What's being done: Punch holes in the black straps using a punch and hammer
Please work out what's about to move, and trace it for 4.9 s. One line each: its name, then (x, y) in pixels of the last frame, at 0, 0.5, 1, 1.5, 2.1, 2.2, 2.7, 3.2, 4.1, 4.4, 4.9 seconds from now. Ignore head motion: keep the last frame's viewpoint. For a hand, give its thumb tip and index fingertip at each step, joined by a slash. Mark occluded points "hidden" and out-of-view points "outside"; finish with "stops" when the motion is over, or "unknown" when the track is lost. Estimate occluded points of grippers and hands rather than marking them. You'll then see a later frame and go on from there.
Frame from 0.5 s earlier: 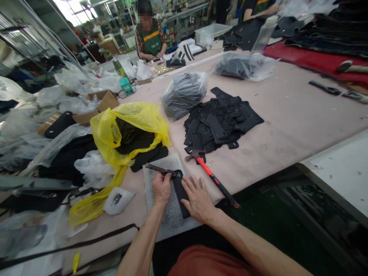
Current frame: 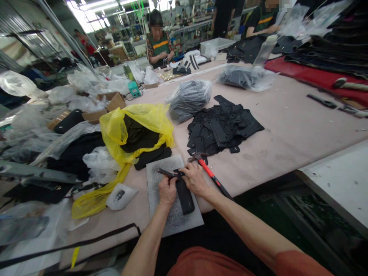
claw hammer with red and black handle: (211, 175) (211, 175) (211, 175) (211, 175) (211, 175) (211, 175) (211, 175) (211, 175) (213, 181) (235, 145) (246, 157)
metal hole punch: (168, 174) (167, 173) (167, 173) (166, 173) (167, 178) (166, 180) (168, 182) (170, 182) (178, 180) (181, 178) (181, 178)
black slotted strap piece: (185, 193) (184, 194) (183, 192) (184, 192) (180, 176) (179, 176) (179, 173) stops
left hand: (174, 177)/(176, 174) (174, 178)/(175, 176) (174, 178)/(175, 175) (174, 177)/(175, 174) (176, 181)/(178, 178) (176, 182)/(177, 179) (178, 185)/(179, 181) (179, 185)/(181, 181) (181, 186)/(183, 182) stops
right hand: (184, 176)/(180, 172) (183, 177)/(180, 177) (201, 197)/(200, 199) (188, 212)/(187, 188) (181, 196)/(182, 174) (181, 195)/(182, 173) (185, 192)/(183, 172) (186, 191)/(183, 172) (210, 185)/(211, 185) (232, 162)/(230, 170) (234, 188)/(239, 194)

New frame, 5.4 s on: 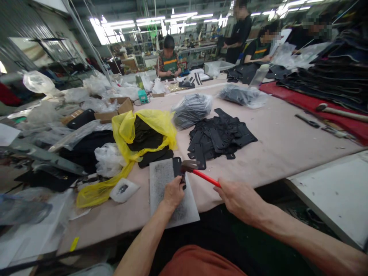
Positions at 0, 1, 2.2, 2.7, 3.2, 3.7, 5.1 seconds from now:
metal hole punch: (183, 177) (174, 175) (168, 177) (170, 176) (170, 179) (169, 179) (154, 189)
black slotted strap piece: (179, 172) (179, 172) (179, 174) (179, 174) (179, 174) (179, 174) (179, 185)
left hand: (181, 184)/(183, 182) (178, 180)/(179, 178) (174, 181)/(177, 178) (175, 182)/(178, 179) (175, 182)/(177, 179) (175, 181)/(177, 178) (161, 190)/(163, 187)
right hand: (222, 180)/(227, 186) (187, 185)/(185, 180) (185, 187)/(183, 184) (188, 195)/(186, 195) (232, 230)/(234, 238) unknown

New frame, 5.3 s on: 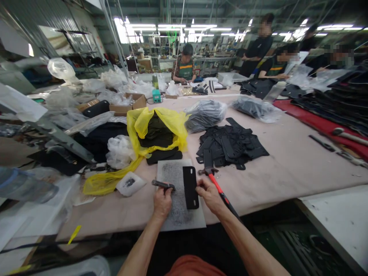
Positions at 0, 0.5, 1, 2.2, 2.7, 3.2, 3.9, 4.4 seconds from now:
black slotted strap piece: (191, 187) (201, 196) (203, 180) (184, 179) (183, 181) (188, 186) (189, 188) (195, 183)
right hand: (196, 188)/(196, 188) (208, 189)/(203, 187) (207, 178)/(204, 176) (189, 172)/(192, 172) (189, 177)/(177, 173) (196, 173)/(193, 169) (202, 181)/(203, 180) (211, 177)/(213, 180)

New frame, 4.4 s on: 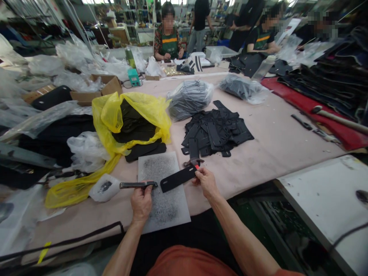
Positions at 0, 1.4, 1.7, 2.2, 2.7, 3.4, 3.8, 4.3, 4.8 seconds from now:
black slotted strap piece: (178, 179) (180, 176) (180, 175) (184, 163) (172, 176) (172, 177) (176, 181) (186, 193) (181, 194)
right hand: (195, 171)/(197, 173) (195, 176)/(198, 175) (195, 176)/(198, 176) (194, 172)/(195, 172) (180, 194)/(175, 193) (177, 181)/(165, 175) (175, 185)/(175, 174) (183, 186)/(186, 186) (181, 185)/(181, 184)

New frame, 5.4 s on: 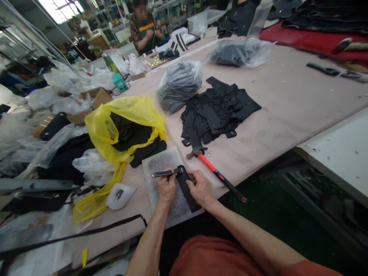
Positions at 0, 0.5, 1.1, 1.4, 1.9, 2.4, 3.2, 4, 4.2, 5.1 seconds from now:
claw hammer with red and black handle: (213, 169) (213, 169) (213, 169) (213, 169) (213, 169) (213, 169) (214, 175) (216, 180) stops
metal hole punch: (166, 173) (167, 172) (168, 171) (167, 170) (169, 170) (171, 168) (176, 168) (168, 171) (168, 172) (171, 169)
right hand: (189, 181)/(187, 175) (190, 181)/(187, 174) (190, 181)/(187, 174) (191, 181)/(187, 174) (191, 181)/(187, 174) (192, 181)/(189, 174) (207, 177)/(211, 179) (210, 175)/(213, 181) stops

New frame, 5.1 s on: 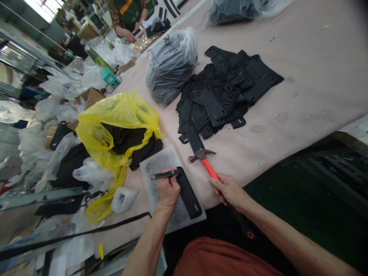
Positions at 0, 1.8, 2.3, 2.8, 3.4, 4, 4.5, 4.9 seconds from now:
claw hammer with red and black handle: (217, 181) hidden (205, 179) (210, 168) (213, 172) stops
metal hole punch: (165, 175) (175, 169) (174, 169) (172, 168) (151, 169) (161, 175) stops
left hand: (174, 173)/(176, 171) (175, 176)/(177, 171) (175, 176)/(176, 171) (175, 175)/(175, 169) (162, 171)/(164, 170) (167, 177)/(169, 173) (171, 175)/(174, 172) (171, 174)/(174, 171)

